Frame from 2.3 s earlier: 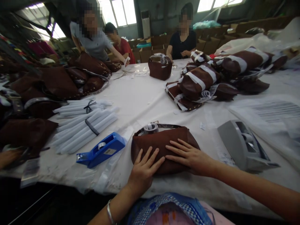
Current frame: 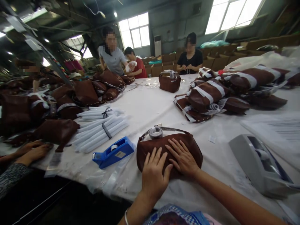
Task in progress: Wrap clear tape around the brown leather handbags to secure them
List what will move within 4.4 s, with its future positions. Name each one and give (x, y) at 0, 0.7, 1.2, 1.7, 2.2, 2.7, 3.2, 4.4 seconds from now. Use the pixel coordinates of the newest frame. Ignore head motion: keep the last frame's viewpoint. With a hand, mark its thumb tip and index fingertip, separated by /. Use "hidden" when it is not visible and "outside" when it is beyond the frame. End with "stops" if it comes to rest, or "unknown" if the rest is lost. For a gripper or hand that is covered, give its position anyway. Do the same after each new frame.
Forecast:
brown leather handbag: (169, 153) (168, 154) (169, 151) (177, 143) (182, 159) (179, 160) (180, 157) (177, 159)
left hand: (168, 166)/(167, 153) (166, 160)/(162, 148) (162, 158)/(161, 146) (157, 155)/(155, 143) (183, 193)/(185, 188) (155, 171)/(168, 167) (164, 165)/(163, 153) (157, 170)/(167, 170)
right hand: (170, 158)/(166, 146) (172, 153)/(169, 140) unknown

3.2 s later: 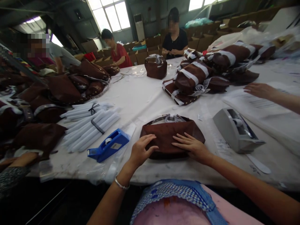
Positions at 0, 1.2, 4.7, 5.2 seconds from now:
brown leather handbag: (172, 137) (169, 140) (157, 135) (167, 140)
left hand: (157, 147)/(156, 138) (152, 154)/(161, 151) (169, 144)/(167, 135) (170, 147)/(171, 139)
right hand: (188, 148)/(173, 145) (190, 149)/(179, 146) (147, 108)/(145, 106) unknown

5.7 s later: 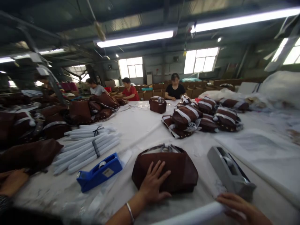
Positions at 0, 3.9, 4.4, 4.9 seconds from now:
brown leather handbag: (165, 171) hidden hidden (157, 163)

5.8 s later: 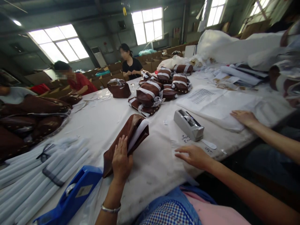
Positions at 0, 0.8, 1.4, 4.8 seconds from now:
brown leather handbag: (127, 144) (113, 132) (111, 130) (148, 146)
white foam roll: (138, 134) (112, 131) (110, 130) hidden
translucent white wrapping strip: (175, 150) (151, 155) (152, 150) hidden
left hand: (128, 153)/(126, 137) (114, 147)/(99, 138) (112, 147)/(97, 139) (145, 160)/(149, 160)
right hand: (176, 151)/(174, 149) (141, 153)/(138, 142) (133, 132)/(133, 125) (145, 153)/(137, 153)

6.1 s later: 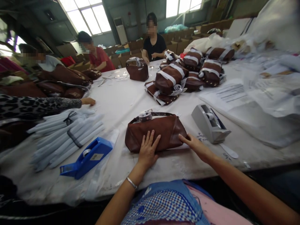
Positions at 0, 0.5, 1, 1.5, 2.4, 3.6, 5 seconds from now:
brown leather handbag: (156, 133) (156, 132) (154, 132) (150, 136) (150, 143) (150, 142) (149, 140)
white foam roll: hidden (185, 142) (182, 141) (182, 135) hidden hidden hidden
translucent white wrapping strip: (176, 159) (176, 159) (176, 159) (176, 159) (150, 113) (148, 118) (163, 134)
left hand: (155, 152)/(160, 135) (156, 149)/(161, 136) (154, 145)/(163, 138) (155, 151)/(164, 143) (163, 154)/(166, 145) (162, 152)/(166, 143) (156, 151)/(166, 142)
right hand: (179, 135)/(180, 138) (181, 143)/(182, 133) (182, 140)/(178, 133) (176, 135)/(178, 125) (151, 120)/(149, 122) (149, 122)/(148, 118) (176, 159)/(168, 159)

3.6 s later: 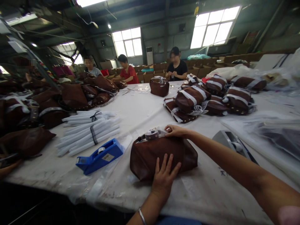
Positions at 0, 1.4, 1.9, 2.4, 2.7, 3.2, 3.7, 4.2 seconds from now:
brown leather handbag: (163, 157) (162, 155) (162, 155) (162, 156) (161, 156) (158, 154) stops
translucent white wrapping strip: (164, 132) (178, 152) (178, 154) (178, 151) (177, 152) (173, 140) stops
left hand: (175, 172)/(181, 163) (168, 170)/(181, 162) (167, 169)/(181, 162) (167, 170)/(181, 162) (176, 174)/(181, 164) (177, 167)/(178, 160) (175, 167)/(178, 160) (174, 171)/(178, 161)
right hand: (165, 136)/(164, 132) (192, 187)/(183, 182) (186, 179)/(183, 174) (199, 200)/(194, 199) (186, 173)/(178, 163) (163, 155)/(158, 139) (152, 163)/(145, 143) (152, 154)/(145, 146)

